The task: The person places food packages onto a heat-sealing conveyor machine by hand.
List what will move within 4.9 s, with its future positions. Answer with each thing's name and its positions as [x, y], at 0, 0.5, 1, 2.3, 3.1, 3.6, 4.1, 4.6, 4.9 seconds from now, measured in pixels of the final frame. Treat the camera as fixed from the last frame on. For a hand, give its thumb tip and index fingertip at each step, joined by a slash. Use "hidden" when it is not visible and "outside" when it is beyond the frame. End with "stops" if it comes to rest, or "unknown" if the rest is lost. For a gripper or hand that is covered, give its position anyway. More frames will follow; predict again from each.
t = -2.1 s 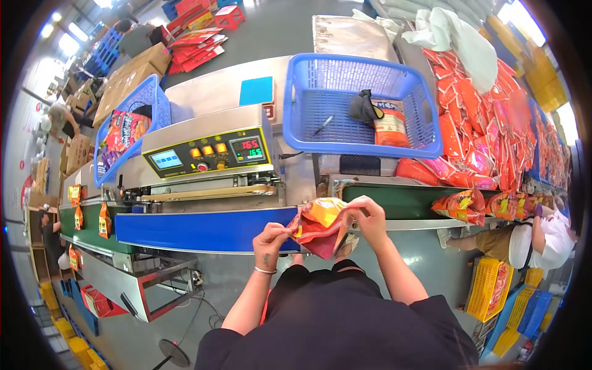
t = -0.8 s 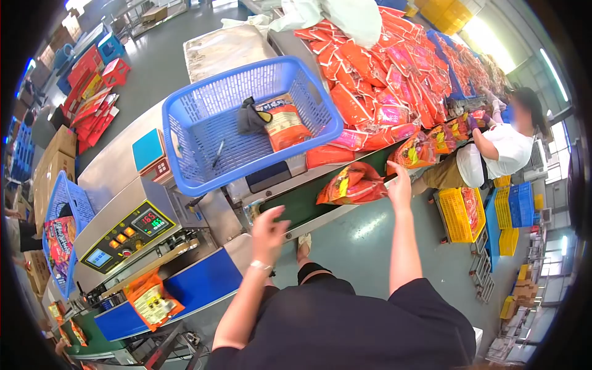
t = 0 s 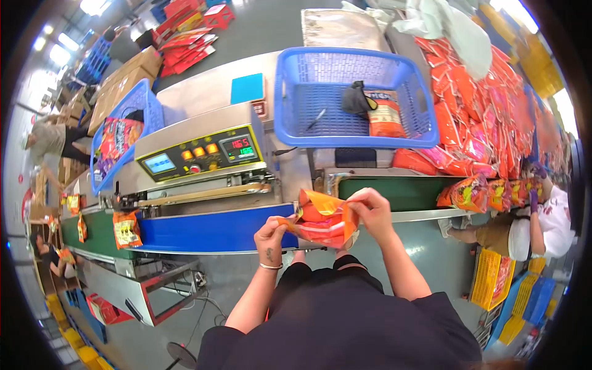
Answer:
orange food pouch: [322, 220] [290, 211] [236, 222] [91, 223] stops
orange food pouch: [465, 194] [465, 194] [465, 194] [299, 207] [116, 224] stops
orange food pouch: hidden [487, 193] [487, 193] [487, 193] [487, 193] [429, 203] [308, 209] [242, 216] [113, 219]
orange food pouch: hidden hidden hidden [481, 189] [481, 189] [481, 189] [481, 189] [481, 189] [433, 194]
left hand: [286, 223]/[287, 222] [265, 197]/[265, 198] [217, 201]/[215, 197] [275, 194]/[273, 195] [385, 200]/[384, 189] [361, 215]/[362, 209] [276, 194]/[275, 195] [203, 211]/[201, 208] [393, 200]/[392, 182]
right hand: [353, 201]/[355, 200] [339, 173]/[344, 175] [368, 166]/[364, 161] [351, 174]/[356, 176] [461, 205]/[465, 193] [439, 209]/[443, 208] [350, 173]/[355, 175] [321, 172]/[320, 167] [448, 209]/[452, 195]

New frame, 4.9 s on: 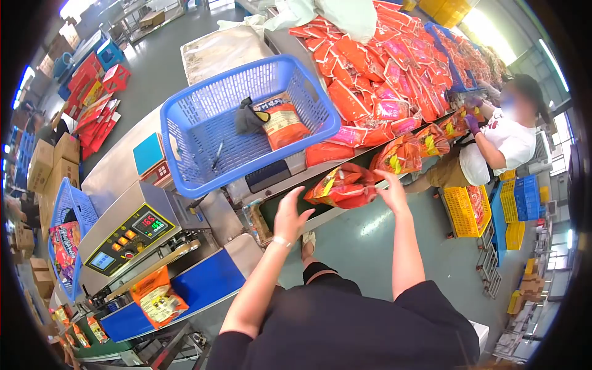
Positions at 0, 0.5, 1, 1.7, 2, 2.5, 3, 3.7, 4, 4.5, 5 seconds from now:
orange food pouch: [344, 187] [247, 254] [201, 268] [86, 327] stops
orange food pouch: [398, 155] [398, 155] [398, 155] [345, 186] [332, 196] [213, 264] [190, 274] [86, 328] stops
orange food pouch: [431, 142] [431, 142] [431, 142] [431, 142] [431, 142] [431, 142] [431, 142] [334, 197] [179, 275] [175, 275] [99, 325]
orange food pouch: hidden hidden hidden [422, 146] [422, 146] [422, 146] [422, 146] [422, 146] [422, 146] [422, 146] [336, 189]
left hand: [307, 210]/[297, 193] [232, 260]/[232, 259] [193, 255]/[192, 255] [311, 219]/[304, 211] [301, 228]/[300, 222] [205, 251]/[205, 250] [169, 274]/[171, 276] [300, 227]/[299, 223] [214, 261]/[212, 258] [185, 262]/[184, 261] [257, 239]/[247, 232]
right hand: [375, 186]/[373, 172] [309, 198]/[316, 197] [246, 207]/[252, 205] [369, 168]/[365, 158] [356, 181]/[357, 178] [259, 200]/[264, 201] [205, 230]/[208, 226] [357, 195]/[360, 192] [280, 194]/[286, 196] [232, 212]/[236, 210] [356, 179]/[349, 167]

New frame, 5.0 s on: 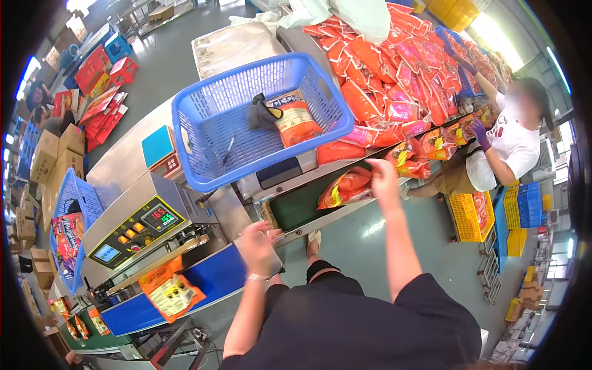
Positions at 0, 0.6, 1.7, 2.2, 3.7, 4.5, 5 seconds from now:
orange food pouch: [347, 188] [270, 241] [160, 300] [160, 300] [160, 300] hidden hidden
orange food pouch: [407, 159] [407, 159] [360, 186] [264, 248] [94, 327] stops
orange food pouch: [438, 145] [438, 145] [438, 145] [438, 145] [339, 223] [202, 271] [100, 323]
orange food pouch: hidden hidden [432, 151] [432, 151] [432, 151] [432, 151] [363, 195]
left hand: [271, 235]/[261, 227] [227, 251]/[227, 250] [328, 204]/[324, 193] [235, 250]/[234, 249] [280, 246]/[279, 243] [165, 270]/[167, 270] [329, 212]/[327, 207]
right hand: [371, 178]/[364, 166] [298, 194]/[300, 194] [380, 191]/[379, 179] [309, 194]/[310, 193] [356, 201]/[358, 199] [223, 223]/[222, 219] [381, 190]/[377, 183]

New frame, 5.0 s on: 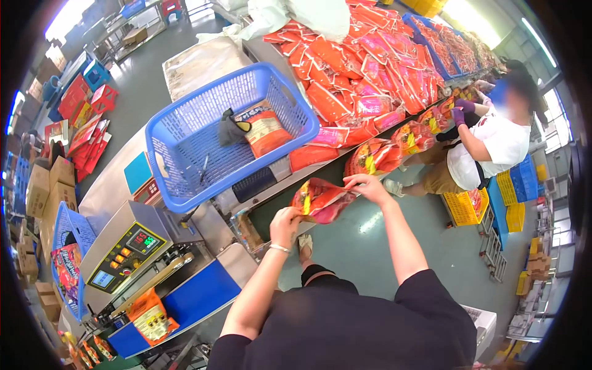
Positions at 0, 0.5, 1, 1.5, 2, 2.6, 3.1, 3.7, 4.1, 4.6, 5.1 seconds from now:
orange food pouch: [324, 201] [205, 264] [186, 283] [95, 342] [95, 342] [95, 342] [95, 342] [95, 342] hidden hidden hidden
orange food pouch: [374, 158] [374, 158] [374, 158] [322, 193] [191, 275] [181, 288] [89, 339] stops
orange food pouch: [413, 138] [413, 138] [413, 138] [413, 138] [413, 138] [413, 138] [327, 196] [207, 268] [188, 283] [93, 343] [93, 343]
orange food pouch: hidden hidden hidden [403, 140] [403, 140] [403, 140] [403, 140] [403, 140] [403, 140] [328, 194] [223, 258]
left hand: [299, 220]/[297, 215] [200, 261]/[200, 260] [164, 288]/[166, 290] [308, 218]/[303, 207] [200, 273]/[200, 270] [164, 288]/[165, 285] [301, 218]/[297, 210] [198, 262]/[198, 261] [170, 286]/[170, 284] [301, 224]/[293, 210] [203, 271]/[202, 265]
right hand: [352, 190]/[347, 184] [255, 202]/[260, 202] [206, 239]/[207, 235] [352, 178]/[347, 172] [248, 210]/[251, 210] [197, 244]/[204, 239] [360, 184]/[356, 177] [252, 204]/[257, 205] [207, 238]/[211, 234] [353, 187]/[348, 179] [268, 225]/[269, 223]

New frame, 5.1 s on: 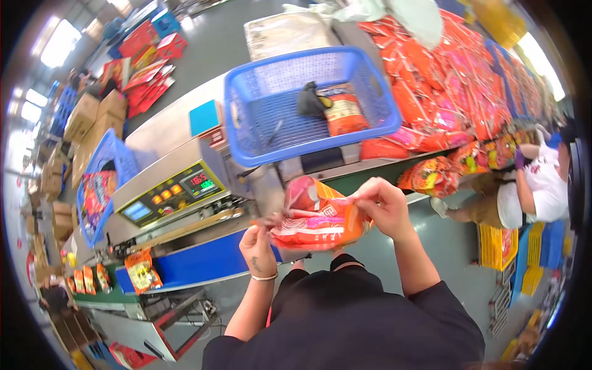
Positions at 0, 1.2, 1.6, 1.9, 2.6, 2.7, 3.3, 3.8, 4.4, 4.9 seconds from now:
orange food pouch: [314, 217] [117, 272] [117, 272] [117, 272] [117, 272] [117, 272] [117, 272] [117, 272] hidden hidden
orange food pouch: [430, 177] [399, 188] [390, 202] [278, 228] [217, 245] [111, 274] stops
orange food pouch: [470, 158] [470, 158] [470, 158] [470, 158] [470, 158] [470, 158] [361, 197] [262, 226] [115, 275] [115, 275]
orange food pouch: hidden [473, 163] [473, 163] [473, 163] [473, 163] [473, 163] [473, 163] [473, 163] [473, 163] [361, 213]
left hand: [264, 228]/[264, 222] [335, 214]/[331, 200] [334, 224]/[336, 219] [249, 224]/[249, 223] [188, 238]/[188, 238] [237, 220]/[234, 219] [304, 220]/[302, 216] [241, 219]/[241, 220] [281, 218]/[275, 209] [310, 230]/[310, 228]
right hand: [359, 197]/[361, 196] [427, 182]/[426, 168] [411, 192]/[413, 191] [324, 177]/[327, 180] [286, 186]/[286, 181] [365, 171]/[362, 162] [382, 188]/[383, 184] [305, 181]/[310, 180] [393, 181]/[390, 169] [392, 197]/[393, 193]

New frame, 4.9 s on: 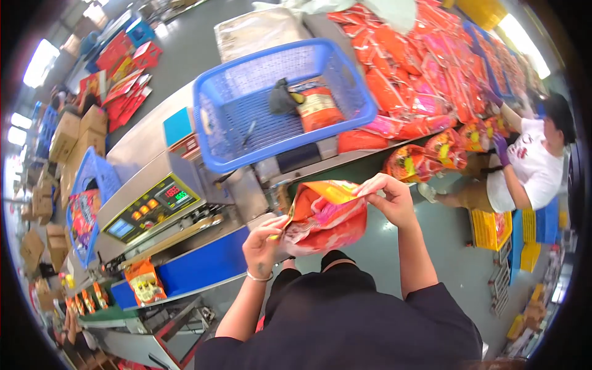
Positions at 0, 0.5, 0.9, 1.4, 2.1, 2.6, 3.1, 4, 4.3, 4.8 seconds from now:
orange food pouch: [326, 217] [234, 235] [202, 254] [103, 292] [103, 292] [103, 292] [103, 292] hidden hidden hidden
orange food pouch: [413, 164] [413, 164] [413, 164] [376, 177] [228, 238] [102, 291] stops
orange food pouch: [447, 149] [447, 149] [447, 149] [447, 149] [447, 149] [447, 149] [310, 212] [195, 257] [168, 271] [168, 271]
orange food pouch: hidden [455, 144] [455, 144] [455, 144] [455, 144] [455, 144] [455, 144] [455, 144] [366, 178] [268, 221]
left hand: [282, 235]/[282, 233] [218, 228]/[218, 227] [173, 249]/[173, 249] [339, 207]/[339, 202] [216, 229]/[215, 231] [230, 223]/[222, 217] [269, 233]/[272, 232] [170, 251]/[167, 250] [341, 201]/[337, 189] [231, 223]/[232, 222]
right hand: [364, 194]/[365, 190] [275, 185]/[282, 183] [246, 197]/[247, 193] [393, 176]/[393, 172] [273, 190]/[280, 188] [354, 178]/[347, 163] [352, 183]/[357, 180] [284, 186]/[281, 181] [398, 166]/[396, 158] [300, 174]/[306, 174]

